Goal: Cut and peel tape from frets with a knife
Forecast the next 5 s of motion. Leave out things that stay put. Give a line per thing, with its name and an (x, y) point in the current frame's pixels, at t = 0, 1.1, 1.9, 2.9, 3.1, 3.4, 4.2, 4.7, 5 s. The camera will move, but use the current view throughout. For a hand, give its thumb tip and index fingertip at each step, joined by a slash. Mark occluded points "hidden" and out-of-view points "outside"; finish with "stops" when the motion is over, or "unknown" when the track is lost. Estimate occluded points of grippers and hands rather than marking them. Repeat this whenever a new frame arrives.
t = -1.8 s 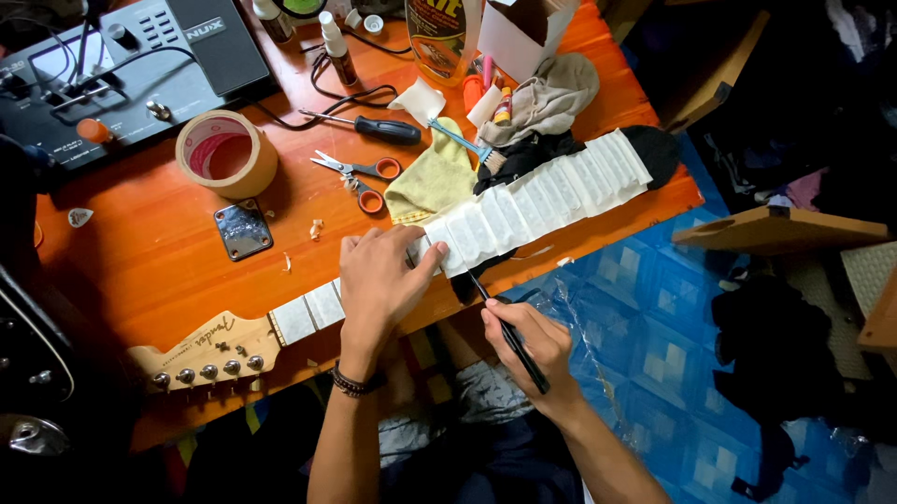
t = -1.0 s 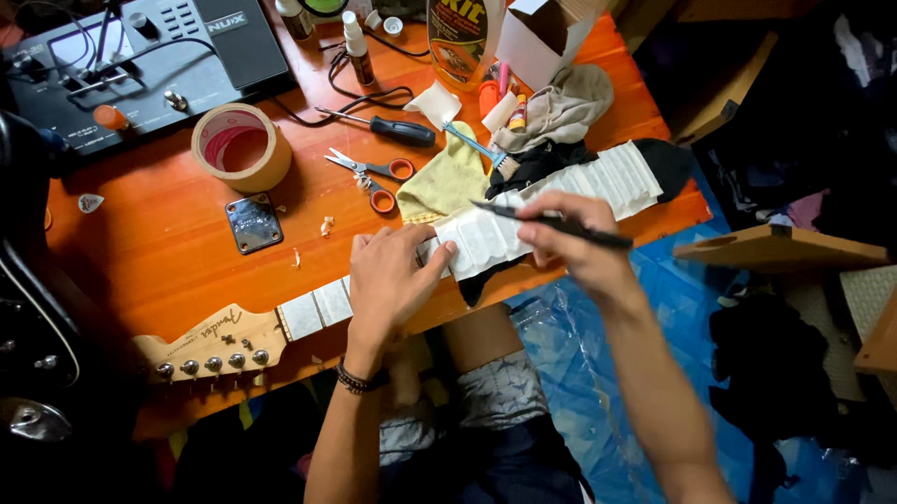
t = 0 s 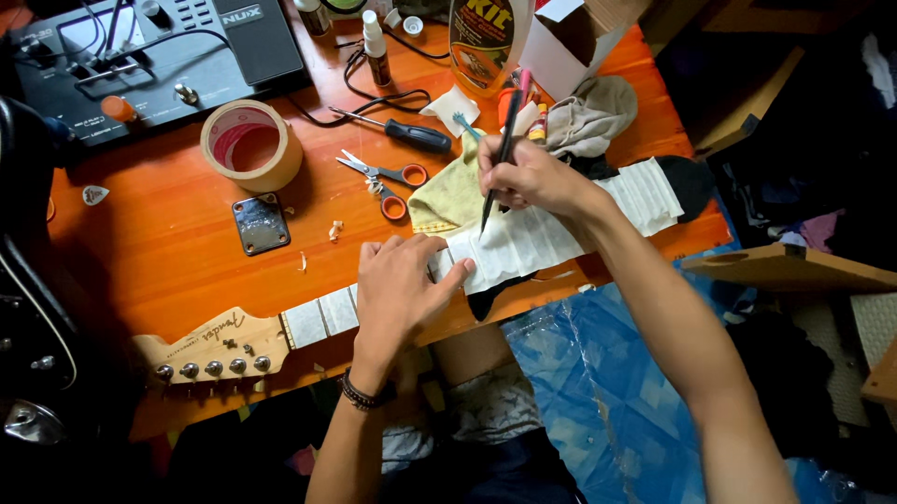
black craft knife: (500, 162) (461, 158) (480, 129) (498, 212) (499, 213) (498, 212) (495, 210) (493, 225) (493, 221)
left hand: (466, 269)/(449, 258) (464, 269)/(449, 257) (465, 266)/(450, 257) (462, 237)/(464, 232) (462, 238)/(462, 235) (459, 238)/(461, 239) (460, 241)/(463, 242) (453, 240)/(458, 236) (457, 238)/(455, 229)
right hand: (478, 177)/(483, 178) (454, 183)/(450, 175) (454, 154)/(458, 144) (472, 228)/(477, 217) (474, 226)/(479, 217) (474, 225)/(480, 218) (474, 227)/(478, 216) (474, 231)/(471, 228) (475, 236)/(471, 228)

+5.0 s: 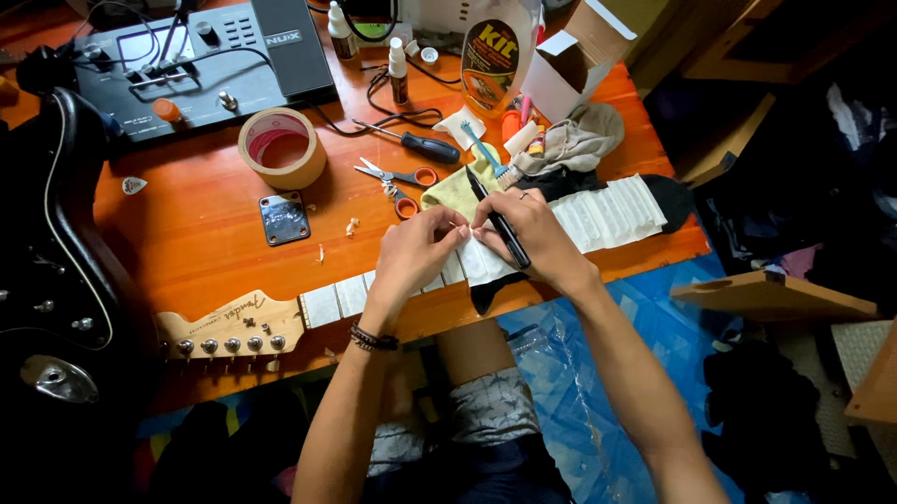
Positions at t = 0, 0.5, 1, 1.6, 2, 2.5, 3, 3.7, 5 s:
black craft knife: (498, 220) (498, 227) (503, 237) (502, 249) (502, 255) (510, 281) (526, 324) (581, 398) (575, 405)
thin strip of masking tape: (469, 230) (470, 236) (473, 236) (482, 241) (483, 247) (482, 263) (491, 285) (530, 374) (525, 388)
left hand: (465, 234)/(462, 228) (459, 244)/(463, 246) (463, 249)/(469, 233) (472, 227)/(478, 229) (469, 228)/(475, 228) (470, 228)/(476, 230) (474, 230)/(478, 232) (468, 233)/(474, 218) (471, 306)/(439, 235)
right hand: (481, 233)/(478, 225) (484, 237)/(483, 230) (486, 239)/(485, 241) (488, 244)/(487, 257) (487, 251)/(490, 264) (492, 278)/(497, 292) (506, 318)/(509, 332) (552, 386)/(562, 394) (547, 391)/(559, 400)

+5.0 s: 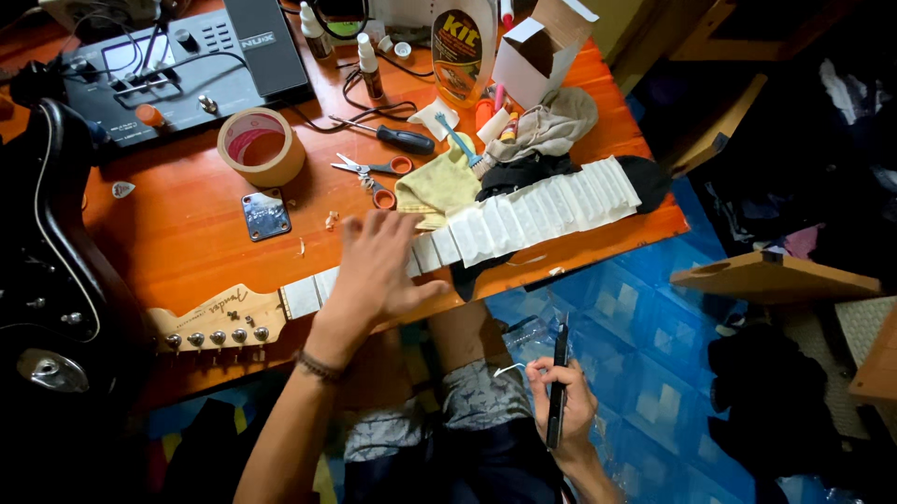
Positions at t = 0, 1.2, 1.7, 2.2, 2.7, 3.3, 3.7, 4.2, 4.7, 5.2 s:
black craft knife: (558, 384) (552, 383) (533, 353) (524, 357) (539, 357) (551, 368) (550, 371) (546, 372) (540, 263) (518, 261)
thin strip of masking tape: (509, 368) (504, 368) (469, 338) (473, 349) (386, 224) (362, 222) (348, 221) (332, 219) stops
left hand: (450, 289)/(417, 222) (422, 292)/(383, 230) (462, 345)/(476, 337) (465, 355)/(482, 353) (379, 235)/(393, 221) (339, 190)/(339, 179) (317, 208)/(328, 178) (293, 200)/(309, 189) (452, 217)/(447, 205) (459, 231)/(449, 214)
right hand: (530, 371)/(542, 379) (523, 371)/(535, 380) (495, 346)/(515, 355) (486, 350)/(504, 357) (505, 351)/(521, 355) (520, 357)/(532, 361) (518, 361)/(532, 364) (518, 363)/(524, 362) (509, 248)/(510, 234) (489, 239)/(492, 228)

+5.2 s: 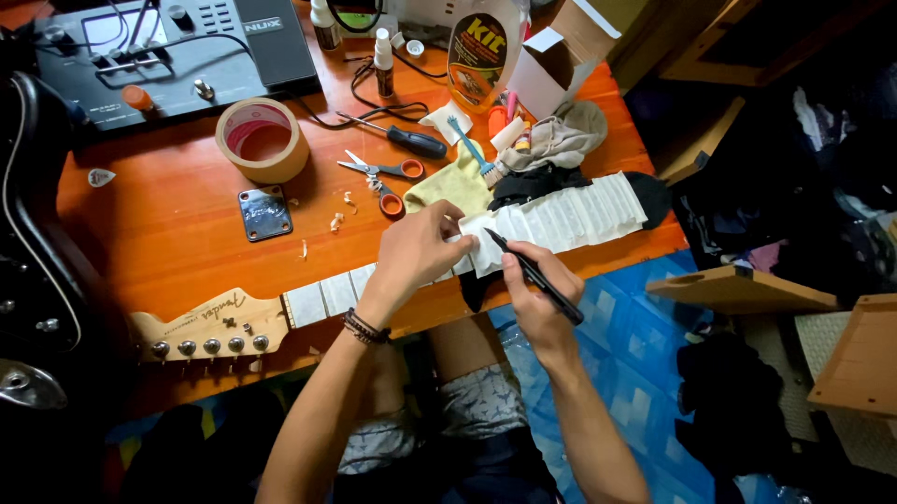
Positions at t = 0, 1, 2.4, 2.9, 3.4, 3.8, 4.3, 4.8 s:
black craft knife: (534, 277) (522, 281) (507, 298) (510, 308) (516, 320) (521, 332) (529, 344) (546, 294)
left hand: (471, 243)/(458, 223) (465, 239)/(460, 246) (468, 238)/(462, 242) (471, 240)/(464, 242) (471, 242)/(465, 244) (471, 241)/(463, 243) (468, 242)/(463, 244) (473, 243)/(460, 252)
right hand: (505, 253)/(508, 242) (498, 254)/(496, 243) (489, 272)/(483, 260) (491, 279)/(485, 269) (497, 290)/(491, 282) (501, 302)/(496, 294) (510, 312)/(504, 307) (522, 266)/(520, 260)

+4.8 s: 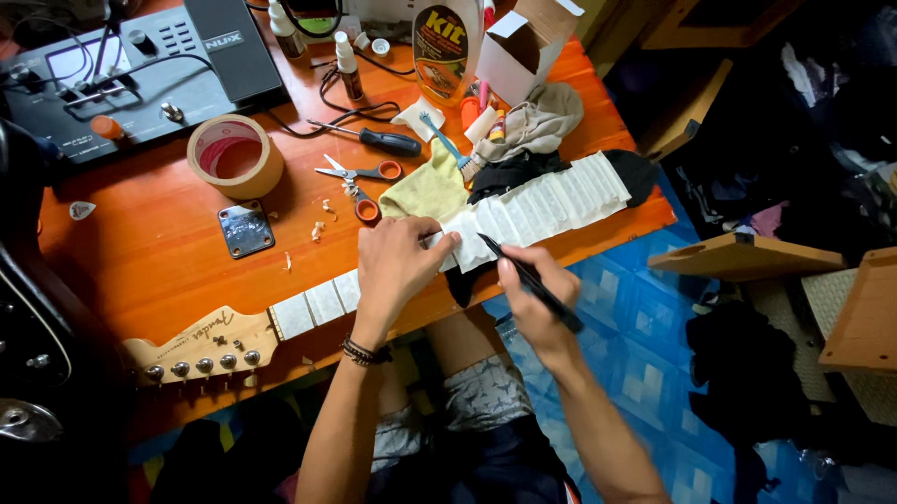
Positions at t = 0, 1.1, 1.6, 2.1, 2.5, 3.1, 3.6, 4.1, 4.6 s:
black craft knife: (531, 283) (506, 274) (502, 281) (507, 289) (512, 297) (521, 313) (523, 324) (552, 306) (553, 183)
right hand: (505, 257)/(503, 251) (481, 247)/(478, 244) (478, 256)/(475, 253) (482, 262)/(479, 258) (486, 270)/(482, 264) (494, 286)/(490, 280) (490, 297)/(487, 294) (519, 287)/(518, 277) (513, 193)/(512, 189)

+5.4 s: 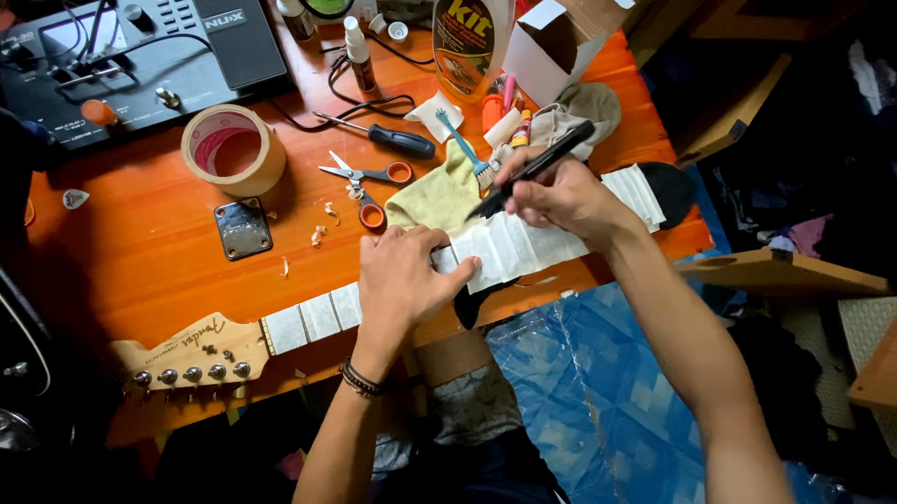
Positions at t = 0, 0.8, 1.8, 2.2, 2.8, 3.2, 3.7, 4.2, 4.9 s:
black craft knife: (530, 171) (505, 169) (474, 168) (466, 167) (461, 164) (459, 163) (459, 159) (459, 155) (469, 162)
left hand: (476, 261)/(451, 256) (477, 263)/(452, 259) (477, 263)/(452, 258) (479, 263)/(452, 257) (478, 261)/(453, 258) (478, 261)/(453, 259) (478, 263)/(453, 259) (477, 263)/(451, 257) (461, 248)/(452, 255)
right hand: (509, 189)/(500, 183) (478, 213)/(485, 205) (463, 217)/(468, 211) (456, 214)/(459, 207) (450, 208)/(452, 201) (450, 204)/(452, 197) (447, 199)/(451, 192) (446, 196)/(449, 189) (452, 204)/(456, 196)

